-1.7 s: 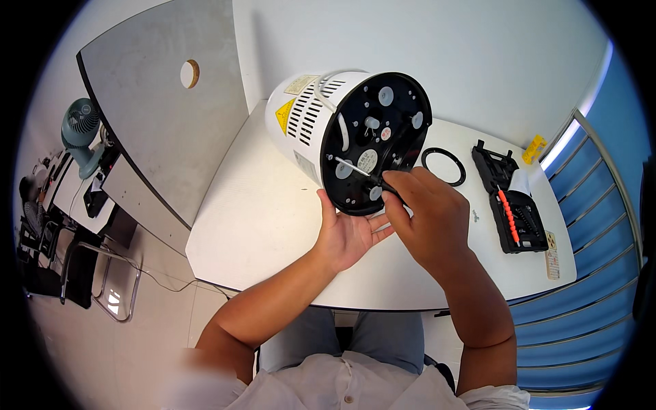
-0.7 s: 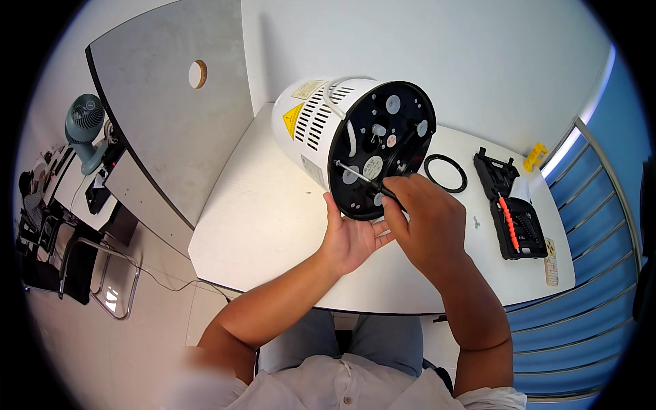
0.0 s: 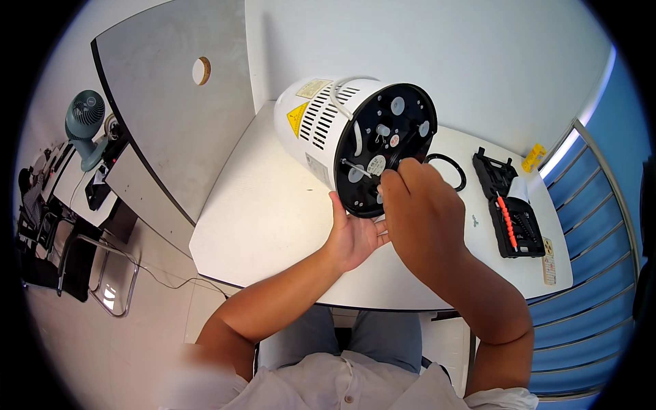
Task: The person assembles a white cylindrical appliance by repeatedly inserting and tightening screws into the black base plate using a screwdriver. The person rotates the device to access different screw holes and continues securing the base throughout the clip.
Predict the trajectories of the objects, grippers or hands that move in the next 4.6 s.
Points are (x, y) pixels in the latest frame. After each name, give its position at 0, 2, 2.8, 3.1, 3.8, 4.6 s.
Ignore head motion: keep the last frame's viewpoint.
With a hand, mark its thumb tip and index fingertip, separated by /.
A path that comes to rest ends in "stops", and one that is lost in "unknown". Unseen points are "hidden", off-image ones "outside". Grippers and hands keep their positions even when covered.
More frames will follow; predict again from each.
black-handled screwdriver: (374, 177) (380, 180) (391, 175) (380, 176) (378, 174) (388, 179)
left hand: (324, 186)/(386, 182) (330, 188)/(391, 186) (337, 191)/(392, 190) stops
right hand: (391, 202)/(393, 188) (403, 198)/(401, 184) (406, 190)/(411, 182) (401, 197)/(401, 189) (389, 181)/(398, 179) (409, 204)/(406, 192)

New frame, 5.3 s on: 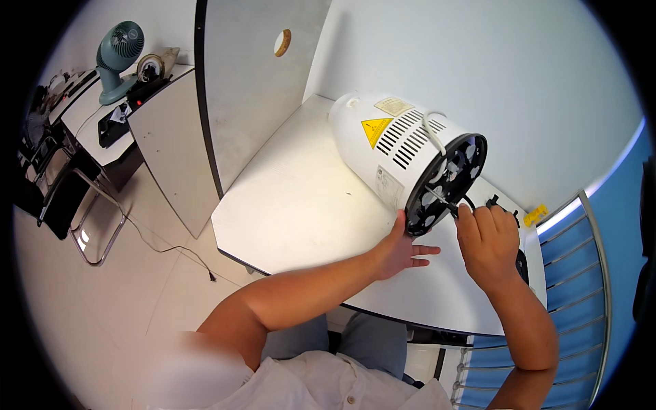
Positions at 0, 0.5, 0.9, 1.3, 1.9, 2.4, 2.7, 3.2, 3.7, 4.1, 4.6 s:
white cylindrical appliance with black base: (407, 156) (408, 156) (408, 159) (418, 160) stops
black-handled screwdriver: (452, 208) (452, 206) (444, 203) (437, 197) (442, 203) (437, 195) stops
right hand: (466, 222)/(467, 207) (459, 210)/(458, 219) (456, 227)/(460, 220) (445, 224)/(456, 222) (448, 216)/(457, 201) (446, 219)/(451, 218) (440, 219)/(451, 216) (447, 216)/(455, 206) (456, 222)/(459, 216) (438, 214)/(442, 215) (450, 223)/(460, 212)

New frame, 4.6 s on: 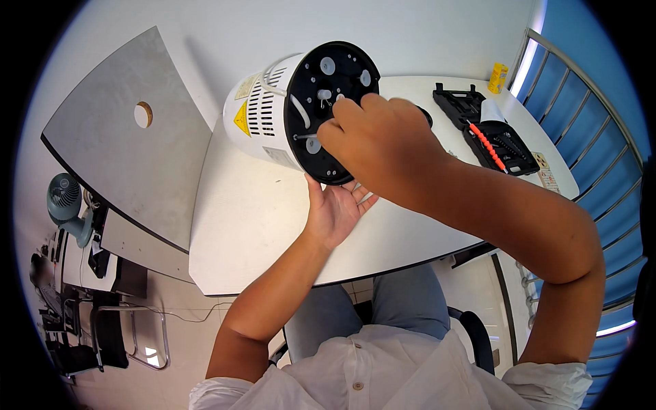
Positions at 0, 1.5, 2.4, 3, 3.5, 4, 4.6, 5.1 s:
black-handled screwdriver: (316, 136) (318, 143) (335, 141) (334, 141) (332, 143) (381, 135) (359, 37) (340, 160)
right hand: (354, 153)/(350, 136) (354, 160)/(349, 150) (345, 150)/(348, 132) (354, 152)/(364, 151) (335, 140)/(350, 162) (379, 136)/(384, 157) (348, 43)/(348, 35) (357, 175)/(356, 158)

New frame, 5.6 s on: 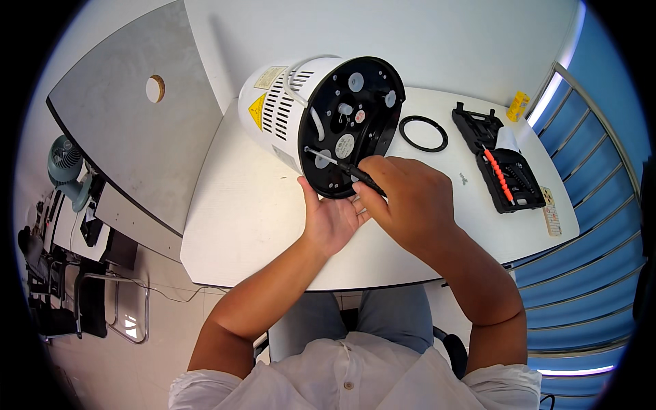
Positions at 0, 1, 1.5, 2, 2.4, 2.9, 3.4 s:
black-handled screwdriver: (350, 169) (345, 163) (340, 160) (340, 152) (337, 153) (345, 146) (360, 159)
left hand: (293, 173)/(359, 162) (292, 172)/(358, 160) (296, 171)/(363, 160) (296, 174)/(362, 157) (298, 174)/(366, 160) (306, 173)/(368, 165) (313, 170)/(369, 164)
right hand: (360, 186)/(371, 176) (373, 190)/(367, 173) (368, 188)/(355, 163) (373, 169)/(365, 156) (368, 170)/(366, 162) (365, 150)/(378, 167) (373, 175)/(379, 164)

